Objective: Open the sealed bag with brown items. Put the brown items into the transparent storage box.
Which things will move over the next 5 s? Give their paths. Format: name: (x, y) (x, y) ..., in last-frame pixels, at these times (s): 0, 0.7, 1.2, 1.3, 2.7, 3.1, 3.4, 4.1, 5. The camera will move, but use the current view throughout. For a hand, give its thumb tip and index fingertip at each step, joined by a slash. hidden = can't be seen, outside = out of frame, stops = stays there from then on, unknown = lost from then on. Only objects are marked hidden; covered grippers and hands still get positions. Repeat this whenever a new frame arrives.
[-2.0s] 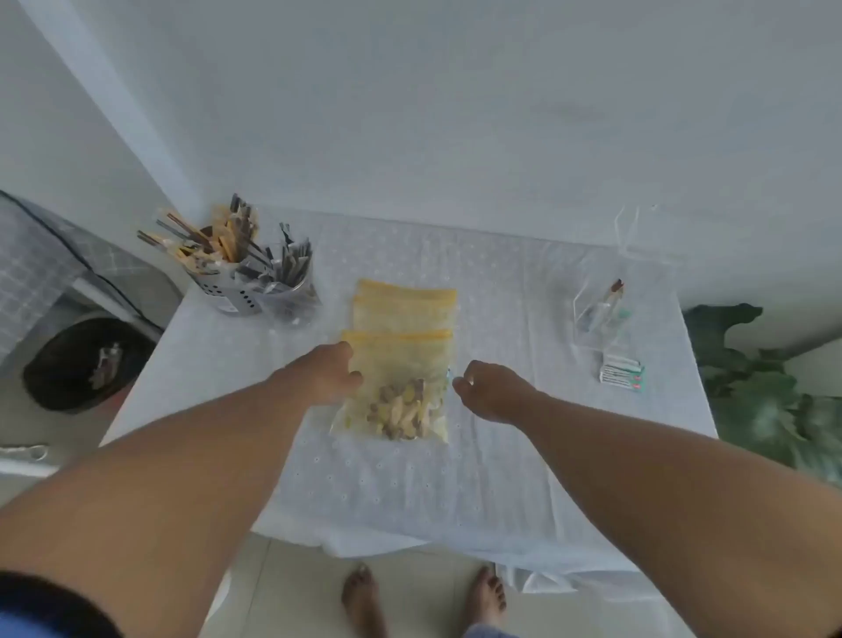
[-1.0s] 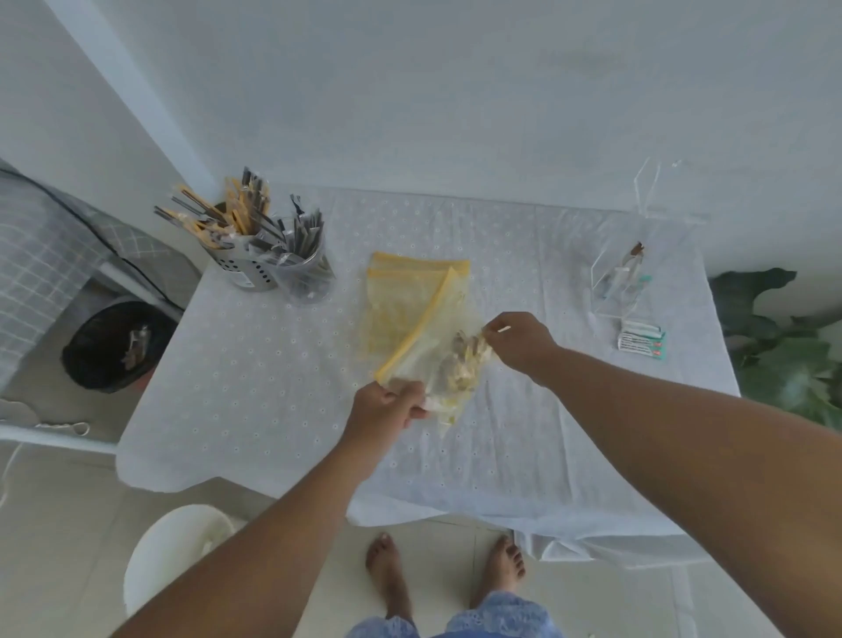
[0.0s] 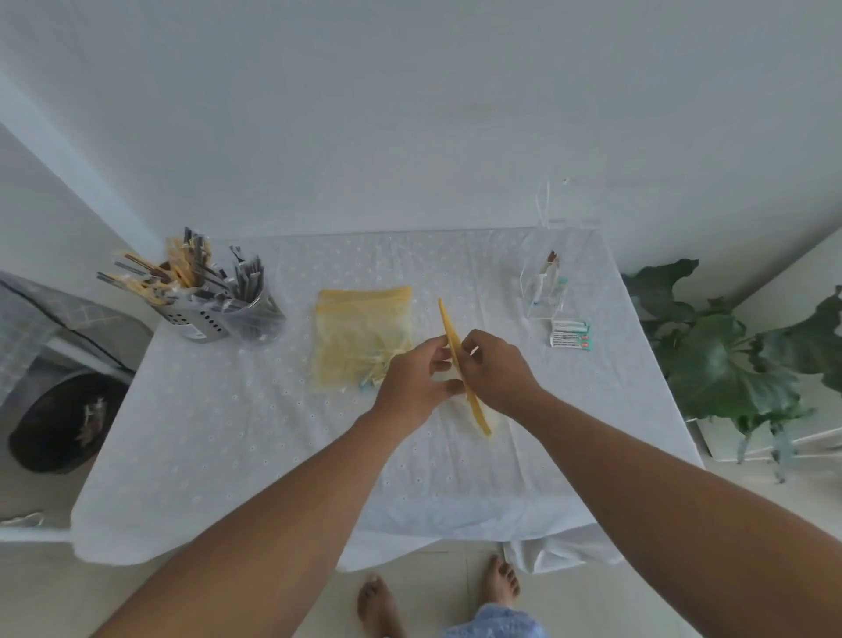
yellow zip bag of brown sachets: (463, 368) (456, 384) (451, 384) (446, 390) (441, 376) (451, 385) (458, 385) (459, 382) (453, 379)
brown sachet: hidden hidden hidden hidden (429, 408) (473, 365) (551, 297) (604, 236) (575, 268)
left hand: (470, 386)/(455, 343) (424, 407)/(415, 395) (430, 426)/(421, 417) (425, 430)/(418, 418) (420, 423)/(417, 410) (426, 416)/(422, 401) (433, 415)/(427, 402) (439, 415)/(428, 399) (441, 409)/(435, 395)
right hand: (458, 348)/(463, 360) (480, 341)/(485, 350) (457, 345)/(461, 347) (450, 356)/(456, 339) (436, 397)/(435, 401) (480, 370)/(478, 365) (570, 286)/(566, 284) (623, 229)/(622, 232) (459, 379)/(460, 379)

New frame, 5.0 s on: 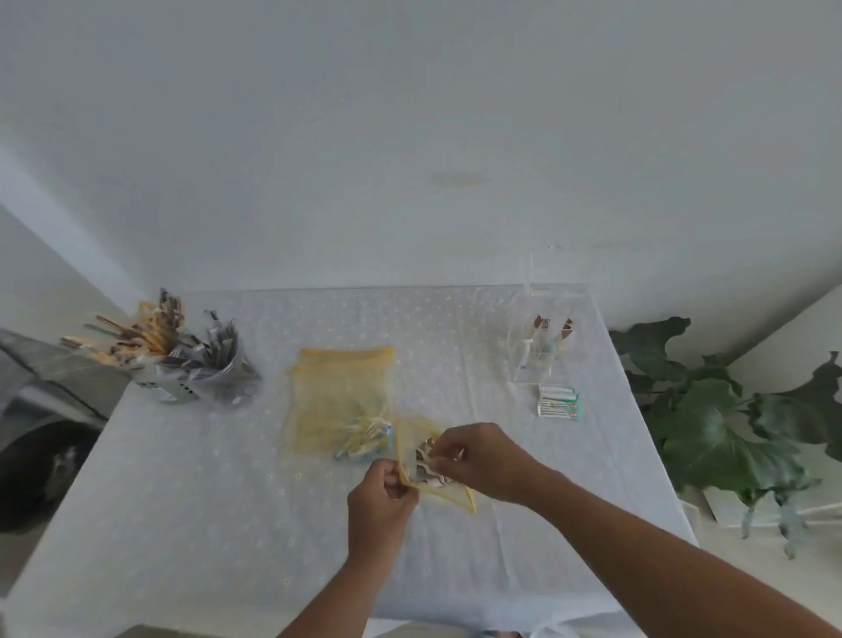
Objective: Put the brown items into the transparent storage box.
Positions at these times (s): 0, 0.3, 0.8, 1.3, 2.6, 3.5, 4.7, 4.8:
yellow zip bag of brown sachets: (430, 460) (421, 451) (424, 453) (433, 460) (441, 467) (426, 457) (441, 475) (441, 474)
brown sachet: hidden hidden hidden hidden hidden (420, 469) (562, 362) (587, 327)
left hand: (417, 493)/(410, 480) (412, 494)/(408, 484) (407, 507)/(403, 497) (403, 511)/(403, 501) (416, 505)/(412, 493) (419, 503)/(414, 498) (419, 523)/(415, 515) (420, 525)/(417, 515)
right hand: (435, 464)/(437, 463) (420, 472)/(431, 458) (438, 495)/(418, 473) (461, 520)/(434, 494) (587, 312)/(581, 324) (427, 477)/(422, 481) (581, 352)/(579, 350) (606, 321)/(602, 320)

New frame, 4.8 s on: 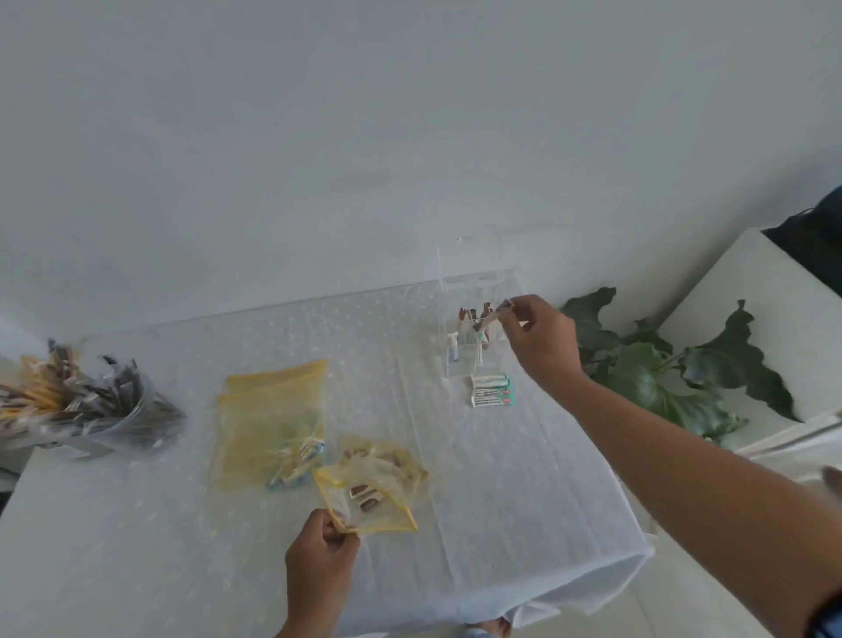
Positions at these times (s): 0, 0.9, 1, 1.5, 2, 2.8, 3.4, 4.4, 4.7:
yellow zip bag of brown sachets: (372, 485) (370, 486) (369, 486) (360, 496) (363, 475) (378, 464) (388, 437) (387, 462) (370, 479)
brown sachet: hidden hidden hidden hidden hidden (423, 398) (472, 298) hidden hidden
left hand: (355, 541)/(348, 532) (355, 540)/(346, 531) (354, 541)/(346, 530) (355, 530)/(347, 526) (351, 537)/(347, 529) (360, 497)/(356, 487) (375, 463)/(365, 461) (377, 493)/(368, 487) (373, 522)/(364, 513)
right hand: (507, 307)/(506, 307) (492, 301)/(494, 297) (492, 302)/(493, 300) (353, 472)/(351, 475) (383, 507)/(365, 495) (433, 377)/(430, 376) (492, 284)/(491, 285) (388, 445)/(386, 446) (379, 482)/(364, 470)

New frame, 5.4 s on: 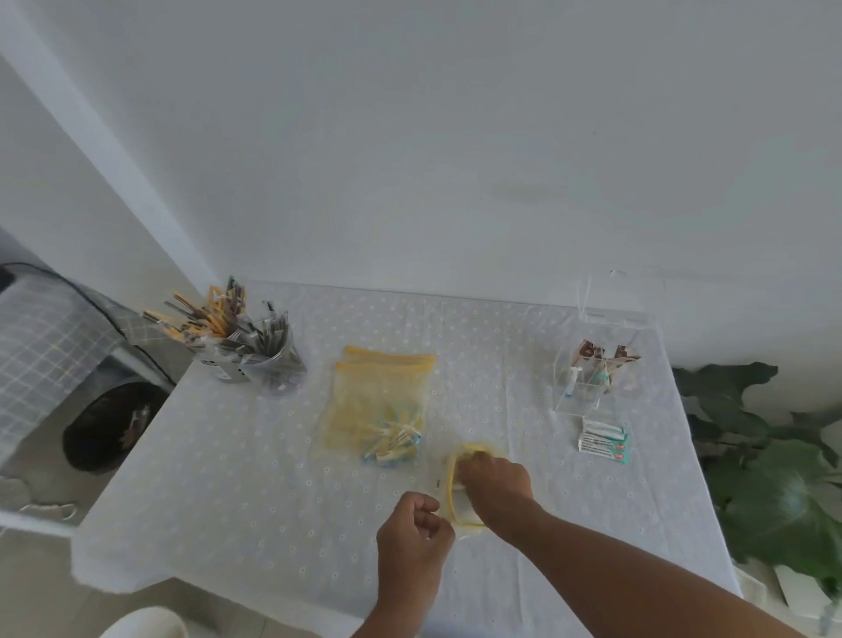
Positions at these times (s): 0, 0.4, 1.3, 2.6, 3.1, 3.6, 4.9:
yellow zip bag of brown sachets: (460, 492) (463, 488) (481, 528) (501, 505) (503, 502) (486, 513) (472, 505)
brown sachet: hidden (479, 480) (483, 520) (626, 346) hidden hidden hidden
left hand: (448, 530)/(442, 514) (434, 519)/(429, 503) (431, 551)/(434, 539) (460, 544)/(458, 527) (462, 537)/(462, 524) (447, 552)/(451, 542) (432, 537)/(431, 533)
right hand: (473, 478)/(467, 471) (480, 483)/(466, 462) (478, 528)/(486, 503) (628, 338)/(636, 339) (547, 407)/(546, 406) (505, 503)/(496, 490) (527, 479)/(534, 484)

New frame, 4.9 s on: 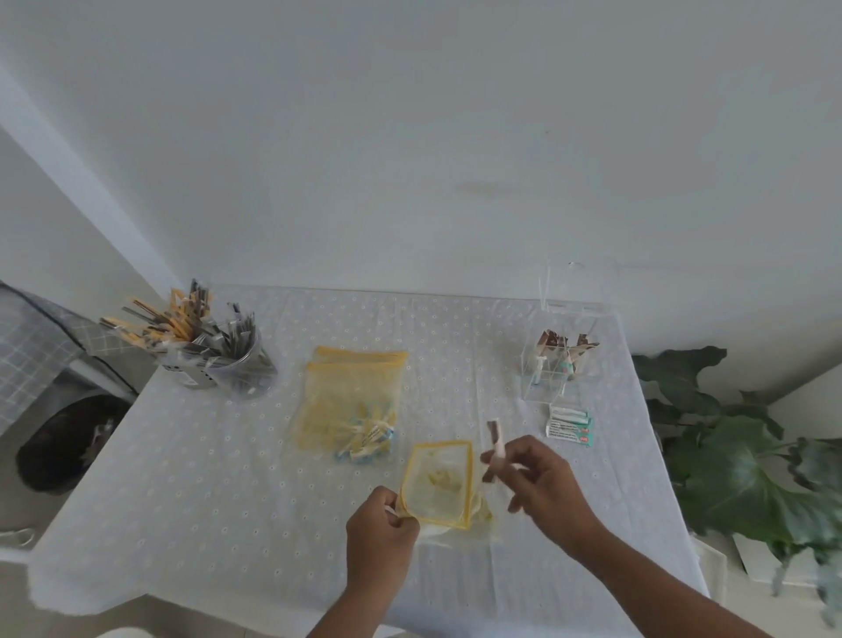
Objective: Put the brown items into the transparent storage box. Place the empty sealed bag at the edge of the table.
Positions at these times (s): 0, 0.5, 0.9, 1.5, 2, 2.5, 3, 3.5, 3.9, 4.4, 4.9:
yellow zip bag of brown sachets: (443, 493) (467, 493) (471, 500) (464, 491) (459, 493) (491, 526) (570, 555) (607, 574) (621, 564) (604, 538) (604, 544)
brown sachet: (496, 447) (547, 413) (551, 338) hidden hidden hidden hidden hidden hidden hidden hidden
left hand: (405, 527)/(403, 523) (426, 538)/(426, 525) (437, 556)/(432, 543) (422, 523)/(423, 520) (444, 502)/(433, 493) (471, 538)/(479, 543) (517, 535)/(513, 524) (588, 497)/(586, 494) (580, 484)/(574, 485) (606, 618)/(576, 537) (590, 594)/(565, 516)
right hand: (494, 464)/(501, 469) (562, 416)/(556, 424) (561, 327)/(554, 337) (513, 405)/(524, 398) (484, 517)/(491, 534) (502, 555)/(501, 569) (647, 610)/(638, 622) (701, 615)/(701, 631) (717, 633)/outside (630, 570)/(650, 530) (629, 569)/(649, 531)

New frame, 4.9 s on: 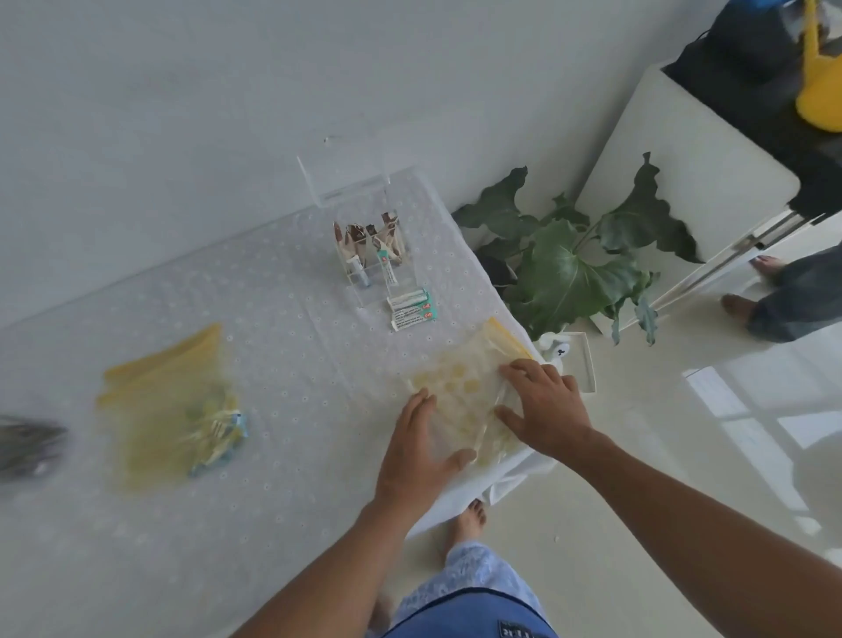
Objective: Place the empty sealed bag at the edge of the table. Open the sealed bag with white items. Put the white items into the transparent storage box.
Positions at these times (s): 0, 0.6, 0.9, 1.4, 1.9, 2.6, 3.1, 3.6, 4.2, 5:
yellow zip bag of brown sachets: (474, 397) (491, 390) stops
yellow zip bag of white sachets: (174, 414) (174, 414) (173, 419) (211, 430) (202, 426) (223, 439) (259, 428) (280, 453) (284, 446) (286, 422)
left hand: (469, 449)/(432, 396) (160, 528)/(153, 516) (114, 487)/(104, 478) (129, 475)/(135, 478) (81, 451)/(118, 460) (200, 502)/(212, 487) (193, 456)/(204, 454) (247, 460)/(248, 477) (251, 476)/(249, 490) (240, 417)/(235, 428)
right hand: (495, 407)/(503, 366) (317, 433)/(323, 423) (206, 419)/(236, 403) (243, 419)/(243, 421) (272, 413)/(266, 415) (198, 417)/(226, 434) (267, 386)/(273, 396) (257, 432)/(265, 442) (277, 448)/(281, 423) (306, 385)/(291, 389)

